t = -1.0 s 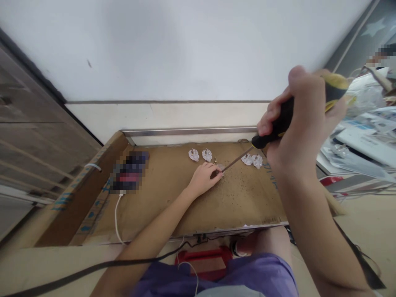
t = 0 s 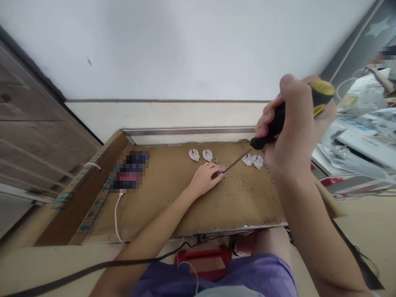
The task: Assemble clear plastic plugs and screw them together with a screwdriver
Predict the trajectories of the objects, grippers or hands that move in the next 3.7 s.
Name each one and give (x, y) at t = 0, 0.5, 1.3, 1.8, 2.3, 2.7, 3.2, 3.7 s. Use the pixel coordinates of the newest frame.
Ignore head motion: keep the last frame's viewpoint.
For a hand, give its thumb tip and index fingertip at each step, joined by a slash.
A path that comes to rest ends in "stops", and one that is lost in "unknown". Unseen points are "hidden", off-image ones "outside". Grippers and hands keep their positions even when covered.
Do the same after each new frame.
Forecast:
black and yellow screwdriver: (273, 128) (256, 118) (249, 115) (252, 120) (252, 118) (261, 120) (257, 113) (258, 119)
right hand: (284, 77)/(287, 110) (287, 59)/(261, 72) (242, 90)/(242, 70) (240, 112)/(259, 99) (235, 105)/(260, 93) (249, 108)/(268, 96) (251, 118)/(260, 97) (257, 127)/(258, 102)

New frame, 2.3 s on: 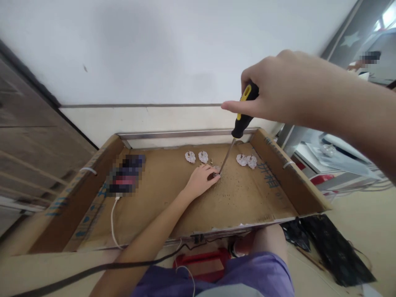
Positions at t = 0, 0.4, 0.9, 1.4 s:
black and yellow screwdriver: (242, 122) (251, 124) (247, 117) (249, 122)
right hand: (226, 110)/(249, 99) (239, 113)/(257, 101) (241, 121)/(249, 102) (247, 130)/(248, 107)

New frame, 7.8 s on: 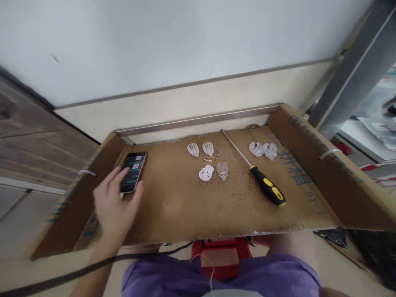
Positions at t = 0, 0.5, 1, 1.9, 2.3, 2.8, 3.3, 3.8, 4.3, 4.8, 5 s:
black and yellow screwdriver: (260, 177) (260, 177) (260, 177) (256, 187) (255, 187) (255, 187) (255, 188) (279, 206) stops
white plug base: (206, 173) hidden hidden hidden (205, 177) (204, 179) (201, 173) (213, 168) (227, 147) (230, 150) (225, 152)
left hand: (145, 183)/(133, 168) (223, 178)/(223, 173) (220, 179)/(225, 176) (221, 181)/(222, 179) (212, 178)/(214, 173) (212, 183)/(213, 170) (208, 178)/(206, 158) (211, 174)/(214, 153) (206, 162)/(207, 158) (204, 161)/(204, 160) (205, 161)/(204, 161)

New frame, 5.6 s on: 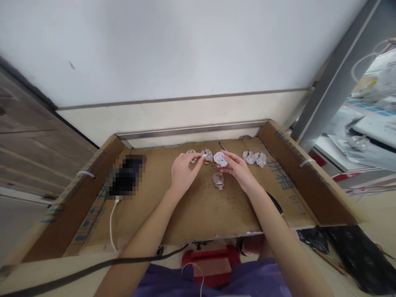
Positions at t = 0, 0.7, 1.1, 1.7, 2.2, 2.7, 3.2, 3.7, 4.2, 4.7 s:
clear plastic plug cover: (218, 179) (218, 178) (221, 176) (232, 168) (228, 169) (229, 168) (227, 171) (227, 169) (235, 170) (233, 171)
white plug base: (220, 158) (227, 166) stops
brass plug pin: (204, 156) (214, 172) hidden hidden hidden hidden hidden hidden hidden hidden
brass plug pin: hidden hidden hidden (208, 162) (209, 164) (219, 170) hidden hidden hidden hidden
left hand: (203, 159)/(202, 157) (212, 173)/(214, 171) (212, 173)/(214, 172) (204, 164)/(204, 161) (205, 163)/(204, 163) (217, 172)/(219, 170) (217, 173)/(221, 170) (216, 172)/(223, 163) (211, 161)/(212, 157) (204, 159)/(205, 156)
right hand: (222, 155)/(220, 153) (220, 177)/(224, 167) (219, 180)/(220, 169) (225, 171)/(232, 161) (222, 174)/(228, 163) (223, 174)/(227, 162) (221, 175)/(224, 162) (225, 171)/(227, 161) (232, 167)/(235, 163) (233, 166)/(236, 163)

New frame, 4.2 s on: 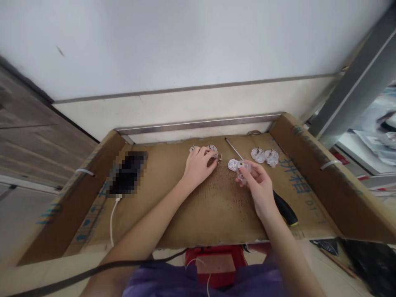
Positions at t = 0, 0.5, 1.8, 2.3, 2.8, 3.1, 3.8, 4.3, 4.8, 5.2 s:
clear plastic plug cover: (243, 171) (241, 172) (233, 170) (234, 171) (234, 164) (234, 166) (234, 167) (227, 171) (245, 167) (249, 166)
left hand: (216, 159)/(217, 155) (209, 156)/(209, 154) (229, 166)/(232, 163) (232, 169)/(237, 165) (140, 191)/(136, 189) (133, 193)/(128, 194) (164, 179)/(161, 166) (223, 172)/(223, 161) (232, 168)/(231, 156) (237, 171)/(234, 161)
right hand: (241, 167)/(243, 163) (241, 167)/(244, 162) (233, 173)/(233, 161) (234, 173)/(233, 161) (236, 173)/(238, 159) (235, 174)/(238, 161) (235, 175)/(236, 160) (235, 175)/(231, 165) (249, 165)/(241, 166) (251, 155)/(243, 158)

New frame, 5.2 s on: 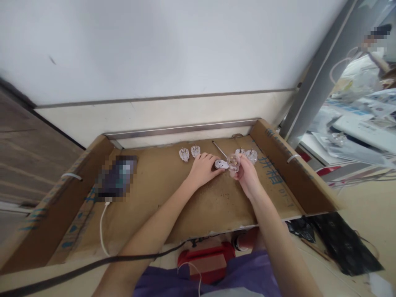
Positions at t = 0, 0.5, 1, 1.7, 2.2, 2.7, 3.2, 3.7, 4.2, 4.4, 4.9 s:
clear plastic plug cover: (233, 163) (215, 163) (216, 162) (214, 169) (211, 170) (214, 177) (213, 173) (213, 176) (208, 184) stops
white plug base: (221, 164) (212, 162) (212, 161) (211, 166) (209, 166) (212, 172) (211, 170) (212, 171) (208, 182) stops
left hand: (224, 170)/(220, 161) (214, 169)/(214, 157) (213, 168)/(214, 155) (212, 171)/(215, 163) (210, 170)/(213, 166) (211, 168)/(212, 167) (211, 169)/(214, 164) (211, 169)/(213, 167) (206, 176)/(207, 176) (207, 177)/(207, 171) (204, 175)/(208, 175)
right hand: (234, 154)/(228, 157) (214, 162)/(215, 160) (219, 162)/(217, 160) (217, 175)/(218, 172) (216, 179)/(216, 166) (216, 172)/(213, 170) (217, 169)/(213, 166) (216, 170)/(213, 167) (210, 176)/(209, 175) (211, 176)/(211, 169) (237, 179)/(239, 170)

